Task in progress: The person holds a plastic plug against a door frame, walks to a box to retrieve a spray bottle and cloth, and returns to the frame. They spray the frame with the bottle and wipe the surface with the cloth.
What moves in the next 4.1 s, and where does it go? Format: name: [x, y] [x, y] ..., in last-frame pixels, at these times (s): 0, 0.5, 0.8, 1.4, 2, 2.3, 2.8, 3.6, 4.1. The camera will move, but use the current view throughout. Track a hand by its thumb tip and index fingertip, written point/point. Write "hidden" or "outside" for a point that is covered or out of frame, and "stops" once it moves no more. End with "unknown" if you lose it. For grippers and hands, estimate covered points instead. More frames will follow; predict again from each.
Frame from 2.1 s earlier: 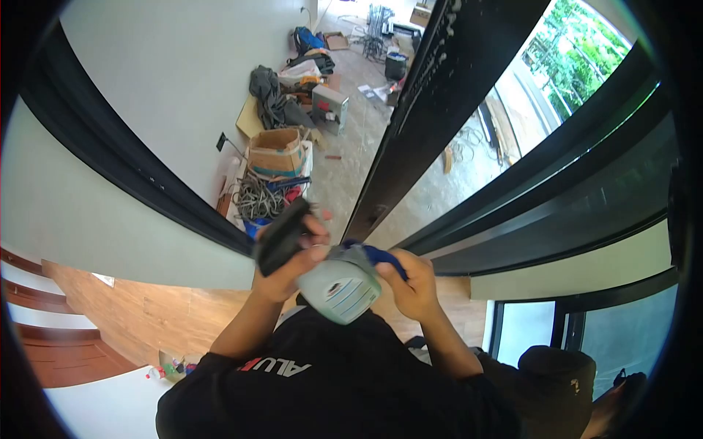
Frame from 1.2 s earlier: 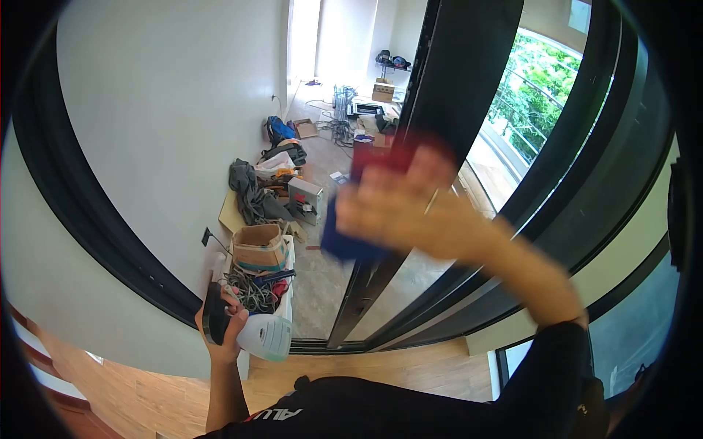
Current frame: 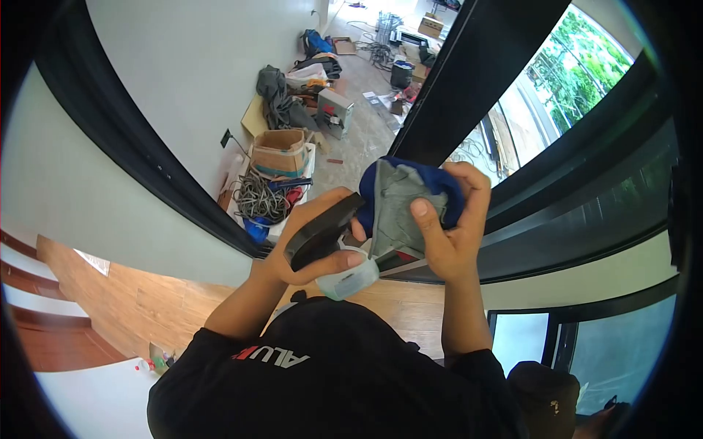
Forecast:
clear spray bottle with black trigger head: [338, 257] [342, 251] [338, 248] [337, 251] [338, 245] [331, 255] [316, 259] [314, 264] [313, 267]
blue, grey and red cloth: [409, 206] hidden [460, 170] hidden hidden [503, 115] [578, 50] [598, 29] hidden
left hand: [357, 260]/[362, 217] [357, 242]/[359, 209] [353, 235]/[348, 197] [348, 233]/[343, 199] [344, 229]/[338, 192] [339, 242]/[333, 207] [322, 243]/[315, 212] [317, 244]/[305, 213] [316, 251]/[306, 218]

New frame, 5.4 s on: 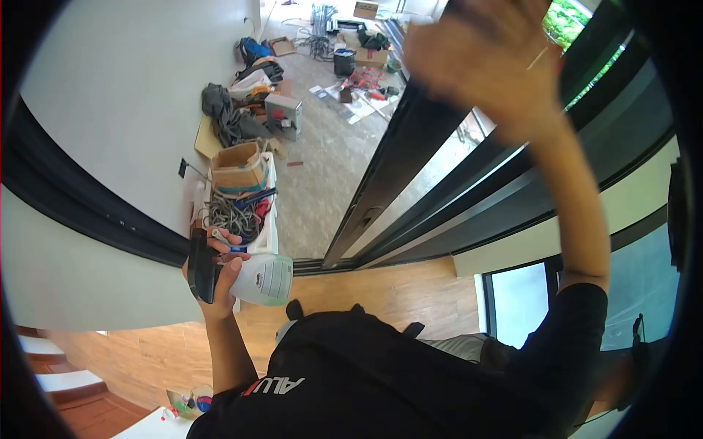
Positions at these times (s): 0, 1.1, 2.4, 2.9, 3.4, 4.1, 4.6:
clear spray bottle with black trigger head: [245, 275] [283, 278] [384, 332] [370, 344] [343, 324] [355, 322] [350, 319]
blue, grey and red cloth: [456, 82] [514, 53] [412, 304] [449, 323] hidden hidden hidden
left hand: [238, 260]/[225, 242] [291, 247]/[276, 203] [392, 323]/[380, 296] [368, 337]/[362, 319] [396, 305]/[394, 282] [409, 306]/[407, 281] [404, 303]/[402, 278]
right hand: [459, 66]/[427, 45] [463, 77]/[450, 64] [427, 284]/[421, 274] [445, 316]/[451, 302] unknown

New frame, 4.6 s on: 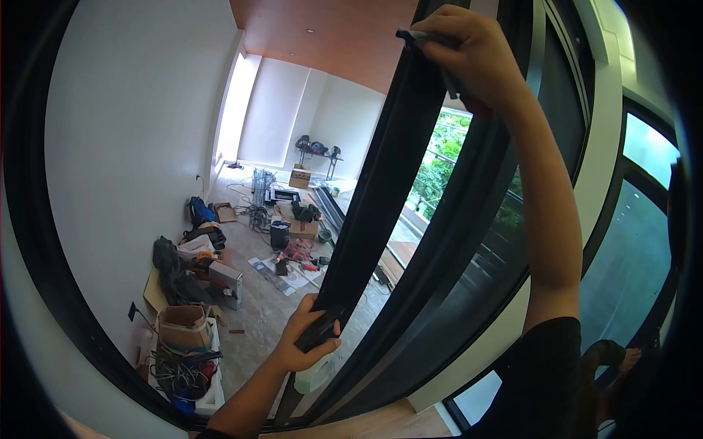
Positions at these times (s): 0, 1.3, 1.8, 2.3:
blue, grey and red cloth: [437, 50] [465, 29] [440, 28] [372, 185]
right hand: [427, 61]/[408, 45] [443, 18]/[425, 4] [443, 31]/[430, 22] [380, 179]/[358, 178]

